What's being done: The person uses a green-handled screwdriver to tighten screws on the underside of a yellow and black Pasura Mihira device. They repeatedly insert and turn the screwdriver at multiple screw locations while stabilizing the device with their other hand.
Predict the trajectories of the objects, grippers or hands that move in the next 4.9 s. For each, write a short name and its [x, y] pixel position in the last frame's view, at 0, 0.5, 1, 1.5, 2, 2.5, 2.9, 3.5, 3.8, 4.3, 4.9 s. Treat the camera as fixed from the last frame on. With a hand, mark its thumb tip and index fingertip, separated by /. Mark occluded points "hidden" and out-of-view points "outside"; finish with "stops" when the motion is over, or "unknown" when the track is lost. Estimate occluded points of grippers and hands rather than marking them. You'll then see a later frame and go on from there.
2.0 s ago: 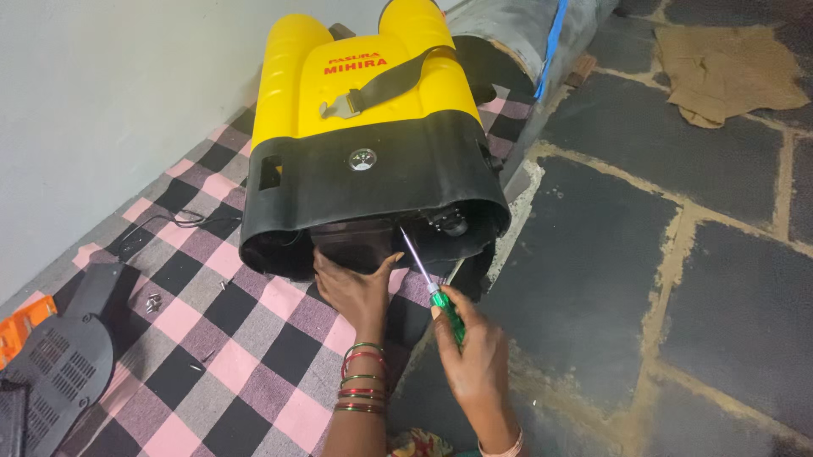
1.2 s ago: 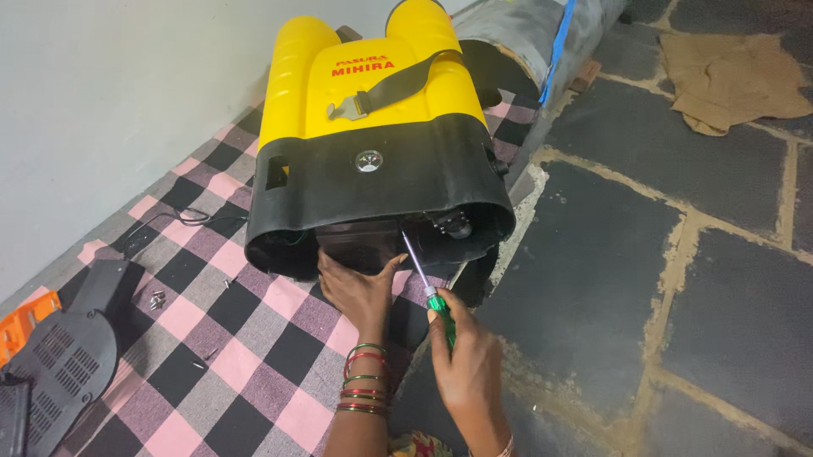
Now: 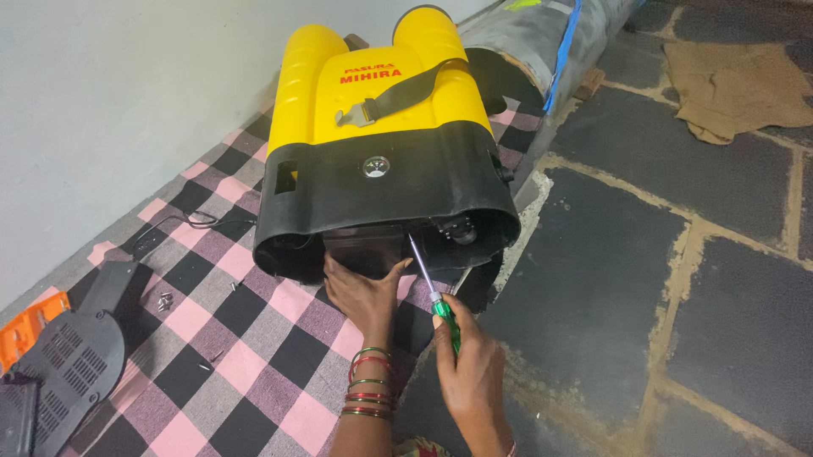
green-handled screwdriver: [434, 296] [435, 298] [436, 298] [435, 298] [431, 297] [419, 301] [415, 309] [421, 306] [428, 299] [414, 309] [412, 308]
right hand: [440, 320]/[446, 297] [439, 321]/[445, 301] [441, 323]/[448, 298] [439, 323]/[445, 299] [433, 321]/[442, 301] [413, 323]/[418, 293] [417, 318]/[408, 306] [431, 310]/[415, 302] [420, 315]/[436, 306] [423, 311]/[399, 305] [426, 306]/[400, 297]

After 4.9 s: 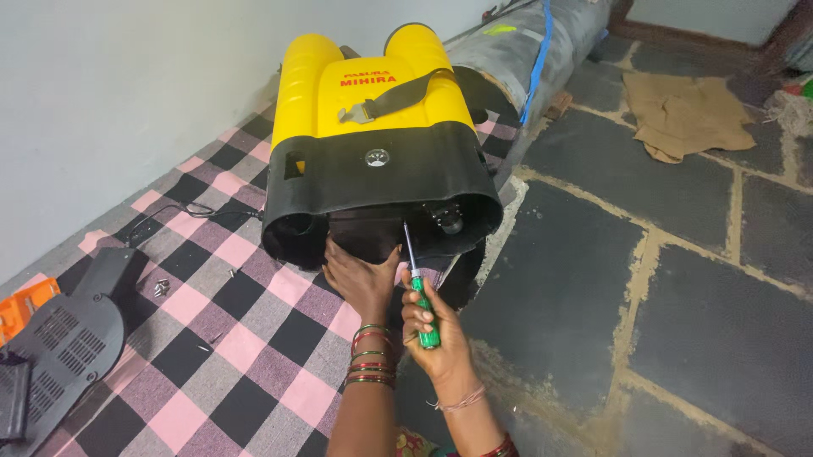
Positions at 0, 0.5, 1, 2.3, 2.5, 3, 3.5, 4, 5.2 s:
green-handled screwdriver: [417, 282] [417, 283] [420, 282] [417, 284] [421, 283] [417, 280] [427, 277] [434, 273] [435, 270]
left hand: [400, 248]/[329, 235] [401, 247]/[328, 235] [400, 247]/[328, 236] [399, 249]/[328, 236] [399, 248]/[327, 233] [401, 246]/[327, 234] [375, 262]/[349, 257] [422, 246]/[426, 246] [401, 234]/[392, 205]
right hand: [430, 280]/[405, 272] [413, 287]/[405, 285] [420, 281]/[415, 273] [428, 281]/[402, 278] [424, 275]/[420, 275] [433, 278]/[409, 273] [430, 273]/[422, 271] [432, 311]/[447, 263] [456, 291]/[431, 278]

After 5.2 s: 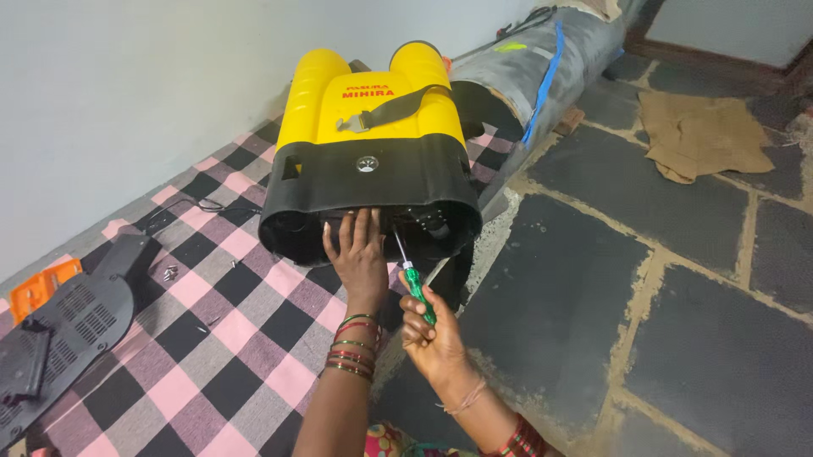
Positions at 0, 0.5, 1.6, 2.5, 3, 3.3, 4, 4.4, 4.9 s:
green-handled screwdriver: [410, 270] [369, 309] [327, 282] [322, 284] [325, 283] [319, 282] [326, 280] [318, 281] [320, 283]
left hand: [382, 236]/[374, 207] [337, 278]/[333, 268] [327, 274]/[339, 259] [320, 274]/[339, 265] [328, 280]/[341, 277] [325, 275]/[339, 273] [332, 277]/[345, 276] [312, 276]/[337, 273] [322, 277]/[343, 275]
right hand: [428, 290]/[407, 278] [372, 342]/[375, 315] [320, 316]/[338, 288] [331, 304]/[317, 301] [319, 304]/[324, 301] [322, 307]/[305, 300] [316, 317]/[321, 298] [329, 302]/[309, 302] [317, 305]/[309, 308]

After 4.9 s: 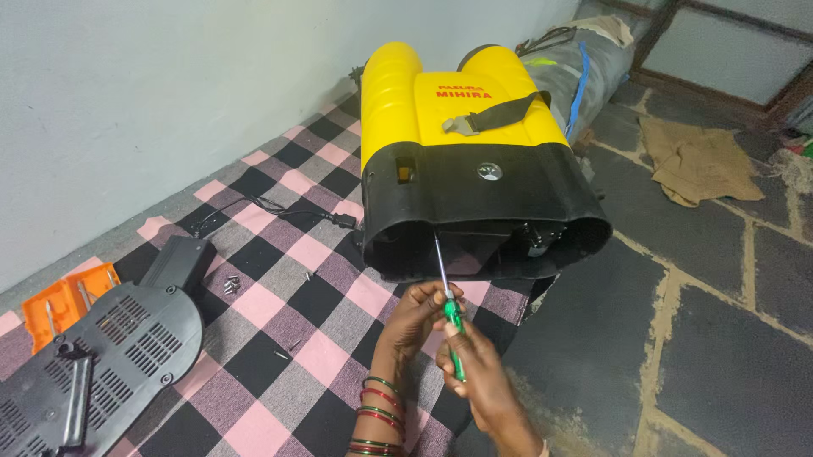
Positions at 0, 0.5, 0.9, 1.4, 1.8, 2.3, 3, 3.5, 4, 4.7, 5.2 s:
left hand: [445, 295]/[458, 293] [447, 303]/[462, 300] [440, 296]/[460, 295] [449, 292]/[455, 292] [440, 300]/[453, 291] [435, 296]/[458, 283] [434, 299]/[457, 285] [446, 297]/[457, 288] [442, 299]/[456, 290] [440, 296]/[457, 288] [426, 259]/[428, 252]
right hand: [453, 327]/[433, 330] [451, 325]/[440, 332] [462, 323]/[437, 323] [447, 332]/[431, 340] [457, 324]/[435, 329] [464, 317]/[443, 317] [459, 320]/[438, 323] [446, 326]/[433, 328] [446, 331]/[444, 332] [463, 319]/[440, 328] [442, 331]/[458, 302]

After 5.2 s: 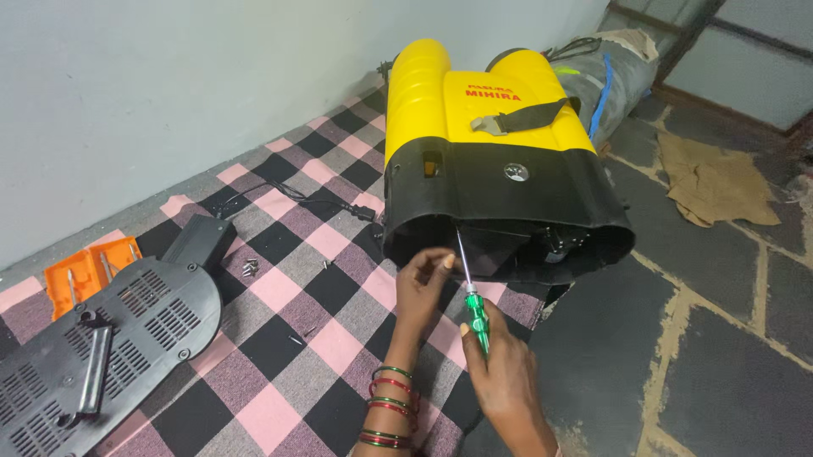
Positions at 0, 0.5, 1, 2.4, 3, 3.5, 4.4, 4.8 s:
green-handled screwdriver: [473, 294] [474, 288] [470, 283] [404, 320] [385, 295] [375, 297] [378, 295] [387, 287]
black plastic bracket bar: [94, 369] [94, 369] [94, 369] [94, 369] [94, 369] [100, 358] [368, 262] [377, 255]
left hand: [453, 257]/[454, 251] [484, 236]/[450, 224] [486, 230]/[458, 216] [285, 305]/[282, 292] [256, 322]/[257, 313] [104, 370]/[36, 381] [353, 279]/[338, 270] [356, 269]/[345, 259]
right hand: [466, 330]/[482, 303] [467, 324]/[485, 291] [468, 318]/[466, 299] [420, 341]/[423, 317] [401, 307]/[402, 286] [391, 317]/[389, 297] [395, 302]/[414, 267] [407, 292]/[425, 259]

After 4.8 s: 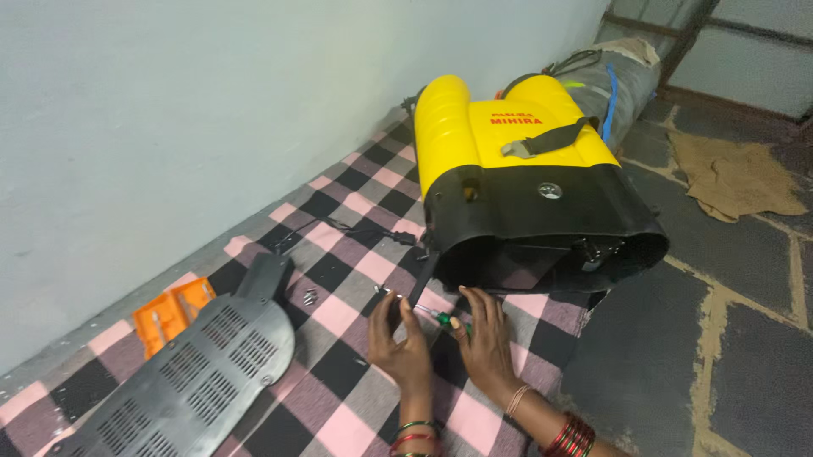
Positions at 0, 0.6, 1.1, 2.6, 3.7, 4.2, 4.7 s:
green-handled screwdriver: [433, 315] [456, 297] stops
black plastic bracket bar: [419, 286] [433, 301] [468, 343] [513, 306] [509, 298] stops
left hand: [404, 301]/[393, 292] [420, 309]/[412, 297] [462, 310]/[455, 296] [487, 303]/[481, 292] [502, 300]/[480, 284] [496, 299]/[478, 285] [483, 292]/[473, 275]
right hand: [452, 319]/[464, 286] [508, 303]/[514, 282] [510, 304]/[495, 300] [554, 296]/[554, 292] [534, 300]/[548, 285] stops

